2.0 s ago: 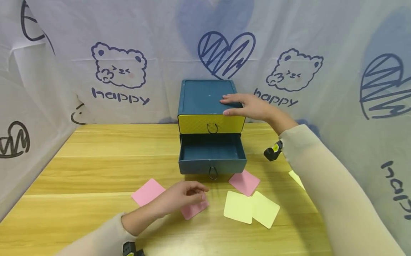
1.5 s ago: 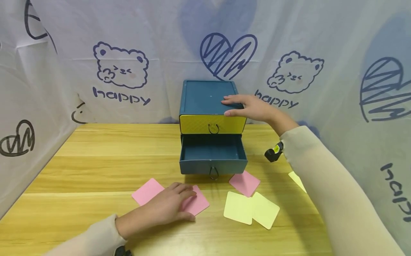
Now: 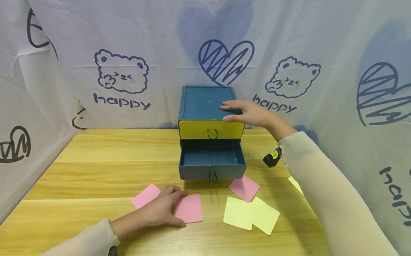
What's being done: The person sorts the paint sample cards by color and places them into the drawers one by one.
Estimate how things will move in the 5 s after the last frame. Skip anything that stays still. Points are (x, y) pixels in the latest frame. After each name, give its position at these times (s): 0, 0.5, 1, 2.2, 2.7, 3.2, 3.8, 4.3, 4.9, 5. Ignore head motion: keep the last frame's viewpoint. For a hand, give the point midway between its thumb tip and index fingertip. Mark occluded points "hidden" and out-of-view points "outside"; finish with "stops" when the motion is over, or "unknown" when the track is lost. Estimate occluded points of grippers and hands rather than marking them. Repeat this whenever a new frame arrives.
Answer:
pink paint sample card: (188, 208) (189, 209) (193, 195) (205, 150) (203, 157) stops
left hand: (187, 205) (188, 205) (190, 192) (201, 150) (201, 152) (184, 158) (162, 179) (155, 195) (153, 197) (152, 197)

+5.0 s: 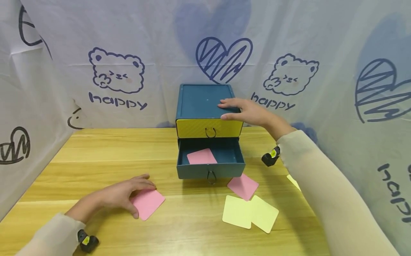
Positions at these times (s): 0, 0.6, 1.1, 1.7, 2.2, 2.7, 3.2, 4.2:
pink paint sample card: (148, 203) (147, 203) (146, 202) (150, 173) (181, 158) (205, 153) (215, 152) (214, 155)
left hand: (150, 199) (152, 200) (152, 197) (158, 172) (184, 157) (207, 153) (216, 154) (194, 118)

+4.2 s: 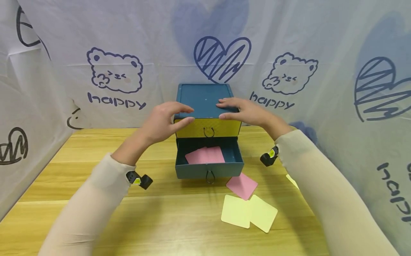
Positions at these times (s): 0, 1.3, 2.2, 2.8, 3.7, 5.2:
pink paint sample card: (242, 186) (242, 186) (242, 186) (241, 186) (242, 186) (250, 179)

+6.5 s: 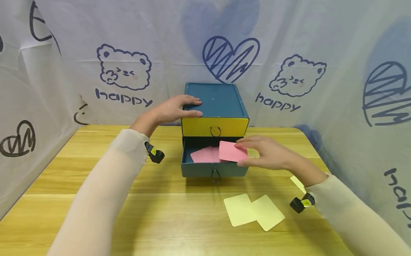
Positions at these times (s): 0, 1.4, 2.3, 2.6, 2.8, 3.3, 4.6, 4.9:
blue drawer: (215, 161) (215, 161) (215, 161) (215, 161) (215, 161) (216, 161) (213, 144) (213, 144)
right hand: (234, 154) (228, 152) (235, 169) (227, 182) (222, 185) (213, 177) (211, 146) (216, 152)

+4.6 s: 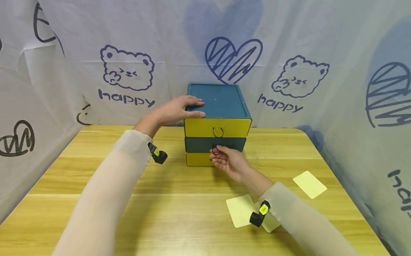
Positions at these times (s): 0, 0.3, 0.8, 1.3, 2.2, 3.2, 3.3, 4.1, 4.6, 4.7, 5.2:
yellow drawer: (213, 159) (213, 159) (213, 159) (213, 159) (213, 159) (214, 176) stops
right hand: (213, 147) (218, 153) (211, 159) (210, 161) (210, 162) (212, 193) (214, 194) (236, 211) stops

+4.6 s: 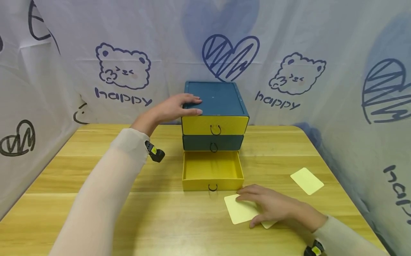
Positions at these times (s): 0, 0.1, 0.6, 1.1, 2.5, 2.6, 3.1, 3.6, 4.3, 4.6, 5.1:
yellow paint sample card: (241, 209) (241, 211) (242, 211) (243, 212) (240, 210) (239, 206) (230, 176) (220, 164) (220, 170) stops
right hand: (239, 207) (239, 207) (238, 206) (238, 205) (234, 203) (233, 200) (225, 173) (218, 163) (236, 172) (248, 185) (261, 205)

